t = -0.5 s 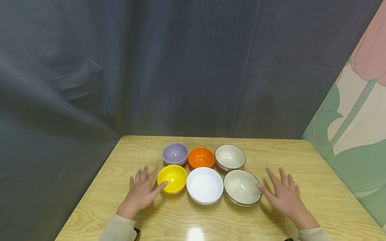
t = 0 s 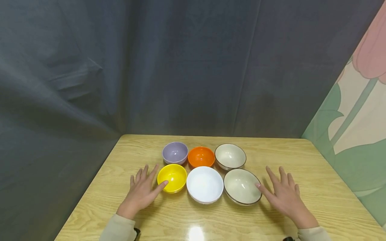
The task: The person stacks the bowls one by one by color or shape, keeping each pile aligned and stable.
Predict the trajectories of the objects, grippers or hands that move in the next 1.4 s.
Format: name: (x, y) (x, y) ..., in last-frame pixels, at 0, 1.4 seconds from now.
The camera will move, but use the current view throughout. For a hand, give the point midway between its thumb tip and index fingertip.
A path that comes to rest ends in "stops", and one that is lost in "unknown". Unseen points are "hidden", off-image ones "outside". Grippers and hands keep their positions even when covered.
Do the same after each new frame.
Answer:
left hand: (166, 173) (191, 177)
right hand: (267, 175) (216, 173)

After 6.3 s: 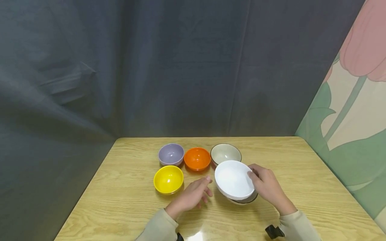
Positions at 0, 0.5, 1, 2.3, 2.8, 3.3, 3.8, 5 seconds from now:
larger cream bowl with brown rim: (243, 200) (239, 202) (234, 204) (231, 205) stops
right hand: (252, 170) (247, 171) (248, 172) (249, 175) (248, 176) stops

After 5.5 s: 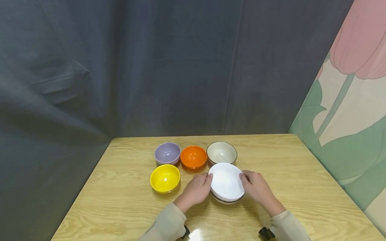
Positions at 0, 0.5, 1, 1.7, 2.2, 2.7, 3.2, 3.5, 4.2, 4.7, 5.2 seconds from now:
smaller cream bowl with brown rim: (222, 153) (222, 153) (222, 153) (222, 153) (222, 153) (222, 153) (229, 154) (232, 156) (242, 157) (244, 154) (243, 153)
right hand: (244, 175) (244, 176) (244, 177) (244, 158) (242, 150) (238, 152) (246, 153) (249, 155) (259, 156) (262, 153) (261, 151)

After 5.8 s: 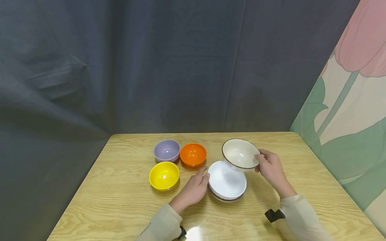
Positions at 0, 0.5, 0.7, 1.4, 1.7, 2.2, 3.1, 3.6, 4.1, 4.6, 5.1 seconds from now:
smaller cream bowl with brown rim: (241, 155) (239, 159) (237, 161) (231, 169) (229, 172) (229, 172) (228, 176) stops
left hand: (212, 169) (213, 170) (213, 170) (215, 172) (215, 171) (215, 172) (214, 168) (218, 175) stops
right hand: (260, 152) (257, 155) (256, 157) (249, 162) (247, 163) (246, 164) stops

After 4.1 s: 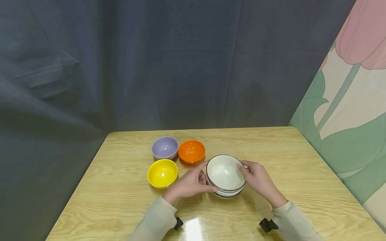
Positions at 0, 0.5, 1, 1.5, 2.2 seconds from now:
left hand: (217, 174) (218, 174) (218, 174) (218, 173) (215, 162)

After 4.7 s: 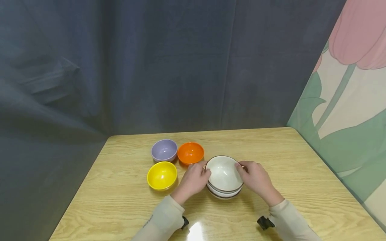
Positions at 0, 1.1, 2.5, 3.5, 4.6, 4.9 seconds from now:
left hand: (214, 166) (213, 165) (213, 164) (220, 176) (214, 166) (214, 172)

